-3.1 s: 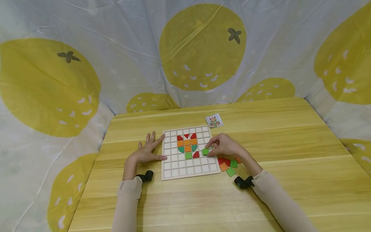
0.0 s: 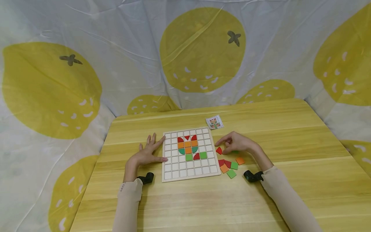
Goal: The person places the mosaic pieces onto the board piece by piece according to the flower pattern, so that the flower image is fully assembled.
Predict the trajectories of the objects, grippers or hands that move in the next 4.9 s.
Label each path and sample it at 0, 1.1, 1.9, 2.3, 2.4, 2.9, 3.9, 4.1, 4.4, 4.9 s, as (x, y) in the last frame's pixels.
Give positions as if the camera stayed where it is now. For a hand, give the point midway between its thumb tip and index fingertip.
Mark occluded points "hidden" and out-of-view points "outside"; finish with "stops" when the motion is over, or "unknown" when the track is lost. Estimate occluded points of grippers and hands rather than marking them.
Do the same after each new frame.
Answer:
red quarter-circle tile: (219, 151) (219, 151) (206, 162) stops
orange square tile: (240, 160) (240, 160) (240, 160) (240, 160) (240, 160) (240, 160) (232, 154) (231, 153) (230, 153) (220, 150)
right hand: (216, 150) (215, 152) (202, 164) (201, 163) (200, 163) (208, 156) (229, 155) (229, 154) (227, 155) (217, 151)

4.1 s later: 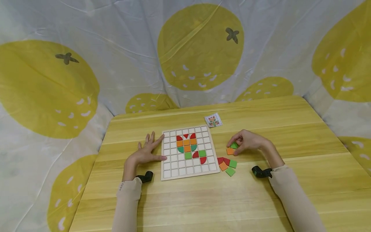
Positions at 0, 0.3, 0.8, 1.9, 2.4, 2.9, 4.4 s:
orange square tile: (230, 151) (228, 151) (219, 148) (196, 161) stops
light green square tile: (233, 164) (233, 164) (233, 164) (233, 164) (233, 164) (233, 164) (229, 153)
light green square tile: (230, 171) (230, 171) (230, 171) (230, 171) (230, 171) (230, 171) (223, 158)
red quarter-circle tile: (227, 161) (227, 161) (227, 161) (227, 161) (227, 161) (227, 161) (225, 149)
red quarter-circle tile: (220, 160) (220, 160) (220, 160) (220, 160) (220, 160) (220, 160) (218, 147)
orange square tile: (223, 166) (223, 166) (223, 166) (223, 166) (223, 166) (223, 166) (220, 153)
right hand: (228, 152) (226, 153) (216, 150) (193, 163) (199, 157) (218, 159) (219, 150)

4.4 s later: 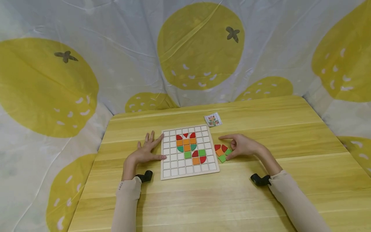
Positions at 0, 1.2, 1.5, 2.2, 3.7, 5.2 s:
light green square tile: (234, 144) (234, 144) (233, 144) (223, 143) (189, 162) (188, 161)
right hand: (219, 150) (230, 145) (232, 145) (221, 145) (186, 163) (226, 149)

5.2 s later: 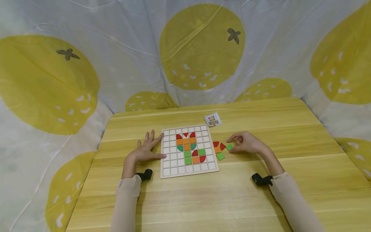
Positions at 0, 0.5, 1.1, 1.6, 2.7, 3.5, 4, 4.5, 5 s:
light green square tile: (230, 147) (231, 148) (207, 153) (190, 167) stops
right hand: (226, 148) (230, 149) (206, 155) (189, 169) (186, 170) (208, 144) (220, 146) stops

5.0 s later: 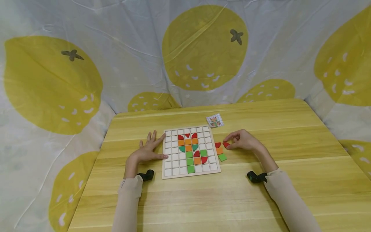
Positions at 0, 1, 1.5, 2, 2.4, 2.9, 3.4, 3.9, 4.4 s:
light green square tile: (222, 157) (222, 157) (222, 157) (222, 157) (222, 157) (222, 157) (222, 157) (222, 150) (222, 150)
red quarter-circle tile: (226, 145) (190, 152) (183, 155) stops
orange square tile: (220, 151) (220, 151) (220, 151) (220, 151) (220, 151) (220, 151) (220, 151) (220, 145) (219, 142)
right hand: (223, 146) (185, 154) (178, 157) (180, 157) (179, 157) (205, 142) (218, 150) (219, 151) (221, 151)

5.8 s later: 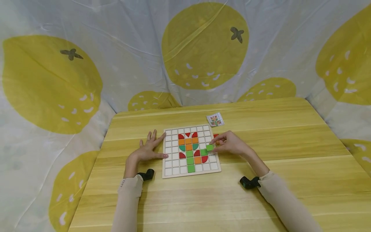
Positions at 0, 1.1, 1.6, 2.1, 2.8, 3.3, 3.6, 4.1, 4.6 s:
light green square tile: (210, 148) (176, 156) stops
red quarter-circle tile: (216, 136) (216, 136) (216, 136) (217, 137) (217, 139) (219, 145) (219, 145) (220, 141) (221, 140)
orange square tile: (220, 142) (220, 142) (220, 142) (220, 142) (220, 143) (222, 151) stops
right hand: (208, 149) (173, 157) (172, 157) (190, 142) (217, 138) (216, 144) (215, 146) (218, 141) (219, 141)

